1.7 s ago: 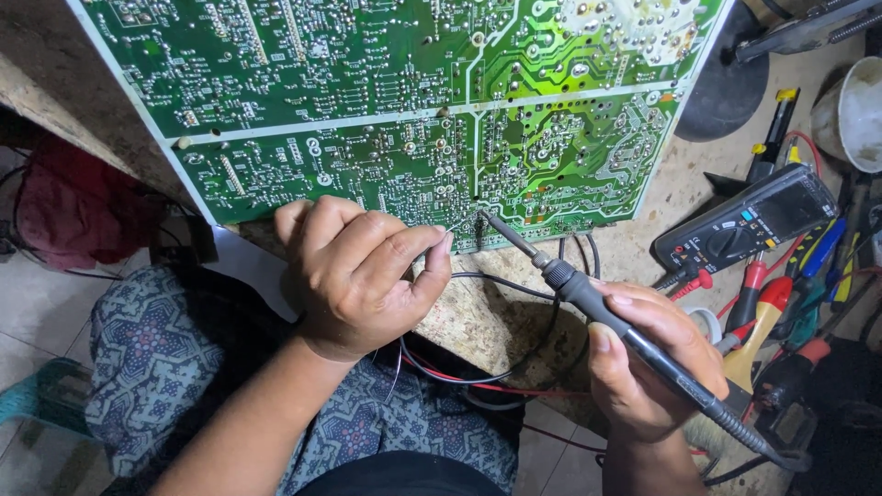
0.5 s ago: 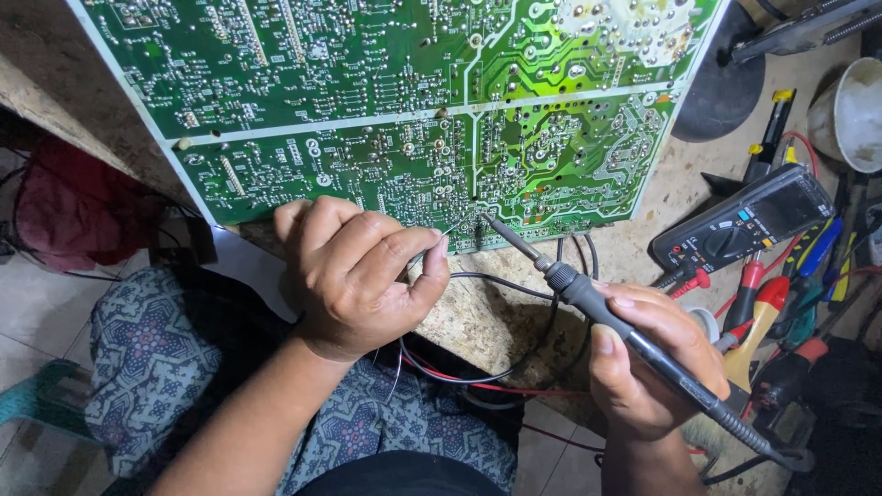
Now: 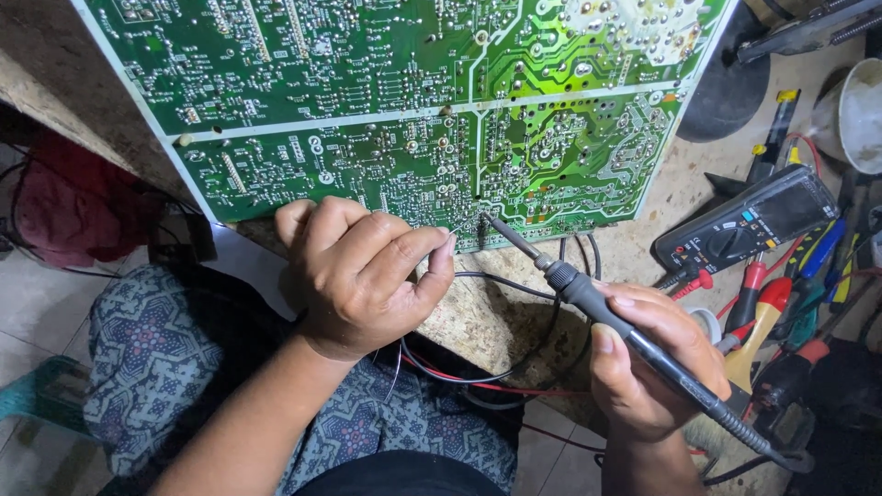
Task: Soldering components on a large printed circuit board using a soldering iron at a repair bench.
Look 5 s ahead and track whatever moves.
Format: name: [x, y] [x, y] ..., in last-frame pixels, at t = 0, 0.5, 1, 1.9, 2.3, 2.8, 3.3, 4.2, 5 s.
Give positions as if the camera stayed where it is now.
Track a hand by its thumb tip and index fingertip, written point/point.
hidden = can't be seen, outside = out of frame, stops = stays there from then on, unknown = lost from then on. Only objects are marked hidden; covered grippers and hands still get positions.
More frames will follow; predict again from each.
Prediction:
grey and black soldering iron: [623, 328] [623, 328] [622, 328] [622, 333] [621, 330] [619, 330] [651, 341] [680, 346] [705, 338]
thin solder wire: [452, 234] [452, 233] [453, 234] [450, 235] [452, 235] [453, 236] [447, 232] [443, 236] [429, 228]
left hand: [448, 230]/[443, 242] [447, 229]/[443, 243] [449, 229]/[443, 245] [446, 229]/[442, 244] [445, 231]/[442, 245] [447, 231]/[442, 245] [443, 236]/[436, 241] [436, 238]/[434, 235] [423, 235]/[419, 226]
right hand: [601, 327]/[621, 303] [602, 326]/[620, 301] [600, 325]/[618, 301] [601, 332]/[617, 308] [599, 328]/[618, 306] [597, 328]/[615, 305] [635, 343]/[655, 323] [668, 348]/[687, 331] [694, 340]/[708, 317]

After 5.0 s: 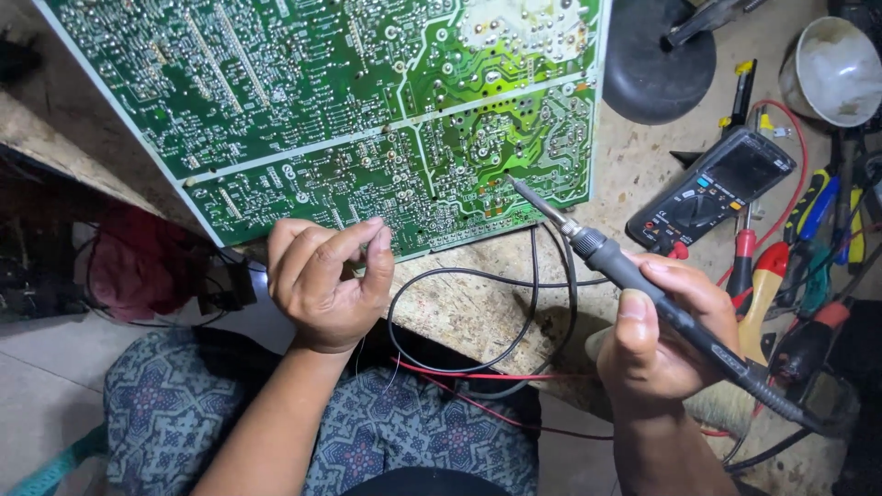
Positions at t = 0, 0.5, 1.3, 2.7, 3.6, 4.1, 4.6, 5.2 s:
grey and black soldering iron: [652, 293] [685, 287] [675, 283] [669, 281] [691, 274] [679, 269] [662, 272] [638, 253]
thin solder wire: [386, 225] [390, 222] [386, 217] [374, 220] [393, 280] [441, 214] [448, 189] [462, 186]
left hand: [382, 231]/[377, 224] [386, 229]/[382, 220] [383, 219]/[384, 215] [372, 226]/[364, 219] [362, 309]/[385, 278] [441, 223]/[430, 212] [450, 192]/[438, 195] [457, 189]/[458, 190]
right hand: [638, 295]/[655, 275] [662, 279]/[676, 251] [655, 273]/[672, 254] [656, 283]/[675, 261] [667, 268]/[674, 238] [657, 267]/[666, 237] [653, 278]/[666, 252] [622, 260]/[638, 234]

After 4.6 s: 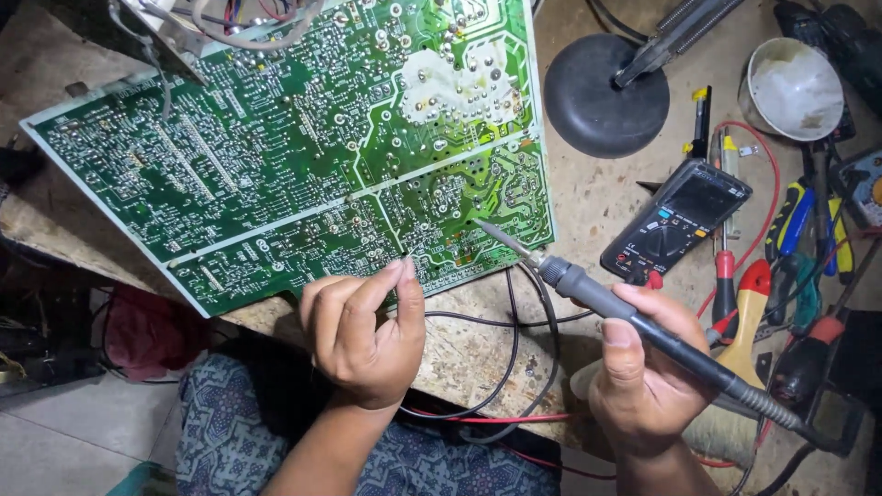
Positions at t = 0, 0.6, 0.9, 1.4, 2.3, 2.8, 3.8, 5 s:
grey and black soldering iron: [628, 317] [604, 299] [604, 294] [605, 292] [601, 293] [602, 295] [602, 295] [600, 302]
thin solder wire: [408, 259] [423, 254] [426, 249] [430, 246] [432, 245] [431, 243] [422, 242] [381, 280]
left hand: [411, 261]/[398, 266] [420, 255]/[418, 258] [420, 249]/[423, 255] [421, 243]/[430, 251] [421, 245]/[432, 248] [422, 243]/[432, 247] [414, 240]/[422, 249] [375, 288]/[376, 280]
right hand: [619, 325]/[631, 296] [588, 307]/[602, 280] [587, 298]/[598, 272] [591, 294]/[599, 272] [580, 297]/[594, 273] [582, 300]/[600, 275] [580, 299]/[596, 275] [581, 305]/[596, 284]

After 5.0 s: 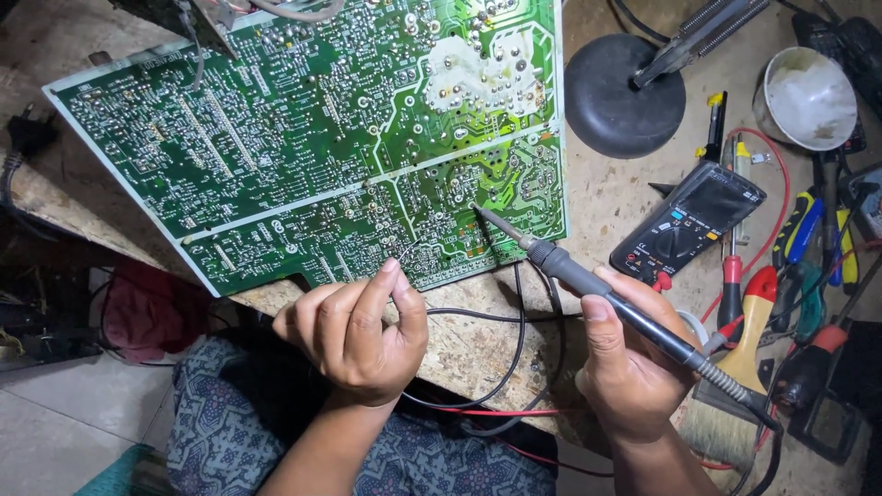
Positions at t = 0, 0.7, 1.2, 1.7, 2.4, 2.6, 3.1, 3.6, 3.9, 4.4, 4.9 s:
grey and black soldering iron: [613, 298] [792, 245] [655, 246] [626, 249] [601, 250] [598, 252] [597, 247] [596, 243] [594, 243] stops
thin solder wire: [397, 265] [381, 272] [393, 273] [399, 265] [400, 256] [401, 252] stops
left hand: [391, 272]/[392, 265] [378, 268]/[370, 282] [384, 268]/[383, 287] [396, 257]/[391, 282] [400, 249]/[395, 272] [399, 243]/[398, 266] [408, 241]/[400, 259] [408, 241]/[400, 259] [401, 240]/[399, 263] stops
right hand: [594, 300]/[609, 280] [814, 261]/[811, 225] [658, 241]/[645, 226] [627, 242]/[615, 232] [600, 245]/[598, 235] [597, 246]/[595, 236] [592, 243]/[590, 230] [594, 235]/[589, 228] [593, 234]/[588, 227] [585, 240]/[580, 228] [584, 241]/[580, 230]

